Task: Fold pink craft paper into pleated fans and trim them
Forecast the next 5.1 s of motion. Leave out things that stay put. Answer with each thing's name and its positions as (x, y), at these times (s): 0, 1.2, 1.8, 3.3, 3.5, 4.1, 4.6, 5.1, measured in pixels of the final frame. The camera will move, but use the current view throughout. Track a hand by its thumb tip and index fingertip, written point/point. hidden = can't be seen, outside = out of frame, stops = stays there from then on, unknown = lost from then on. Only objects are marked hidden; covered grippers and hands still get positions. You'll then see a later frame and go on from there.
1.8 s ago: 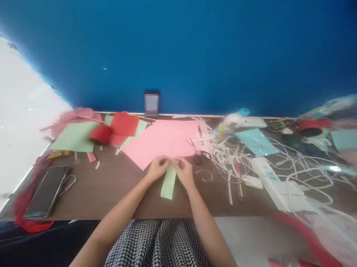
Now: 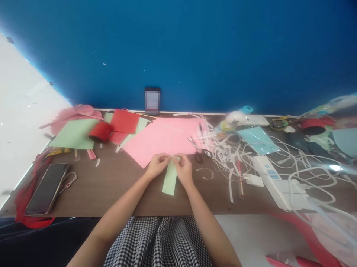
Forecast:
wide light green paper strip: (170, 177) (171, 175) (173, 174) (172, 171) (171, 170) (172, 170) (172, 167) (172, 165)

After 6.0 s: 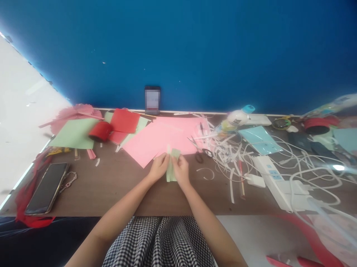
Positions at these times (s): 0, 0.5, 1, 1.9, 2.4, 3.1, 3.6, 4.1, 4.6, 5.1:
wide light green paper strip: (172, 165) (172, 164) (173, 161) stops

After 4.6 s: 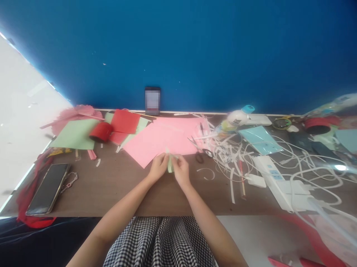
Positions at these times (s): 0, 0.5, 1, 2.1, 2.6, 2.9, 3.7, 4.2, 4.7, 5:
wide light green paper strip: (171, 161) (172, 160) (172, 163) (173, 168) (170, 169) (170, 168) (202, 161) (194, 160) (164, 166) (166, 169)
left hand: (169, 154)/(166, 163) (169, 157)/(168, 163) (168, 154)/(165, 162) (169, 155)/(166, 163) (168, 154)/(165, 162) (167, 153)/(165, 161) (178, 158)/(177, 160) (174, 158)/(176, 145) (172, 150)/(171, 145) (180, 161)/(177, 150)
right hand: (173, 158)/(171, 158) (172, 158)/(172, 158) (172, 158)/(171, 158) (171, 160)/(171, 158) (172, 161)/(171, 158) (172, 161)/(172, 157) (203, 157)/(206, 152) (195, 156)/(196, 153) (172, 165)/(173, 168) (180, 157)/(181, 154)

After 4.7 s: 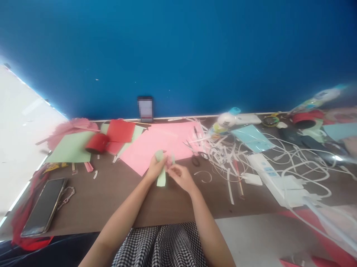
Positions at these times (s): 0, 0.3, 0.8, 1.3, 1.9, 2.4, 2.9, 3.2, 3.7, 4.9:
wide light green paper strip: (161, 172) (163, 175) (171, 180) (171, 183) (171, 182) (173, 181) (174, 180) (172, 179) (171, 177) (170, 175)
left hand: (168, 155)/(166, 151) (175, 166)/(172, 156) (168, 160)/(169, 163) (169, 162)/(170, 165) (168, 162)/(170, 164) (169, 160)/(171, 163) (169, 160)/(171, 163) (169, 159)/(170, 162) (168, 159)/(167, 165) (168, 157)/(167, 164)
right hand: (168, 171)/(169, 174) (175, 162)/(176, 158) (173, 162)/(175, 162) (172, 163)/(172, 163) (173, 162)/(172, 164) (173, 161)/(172, 162) stops

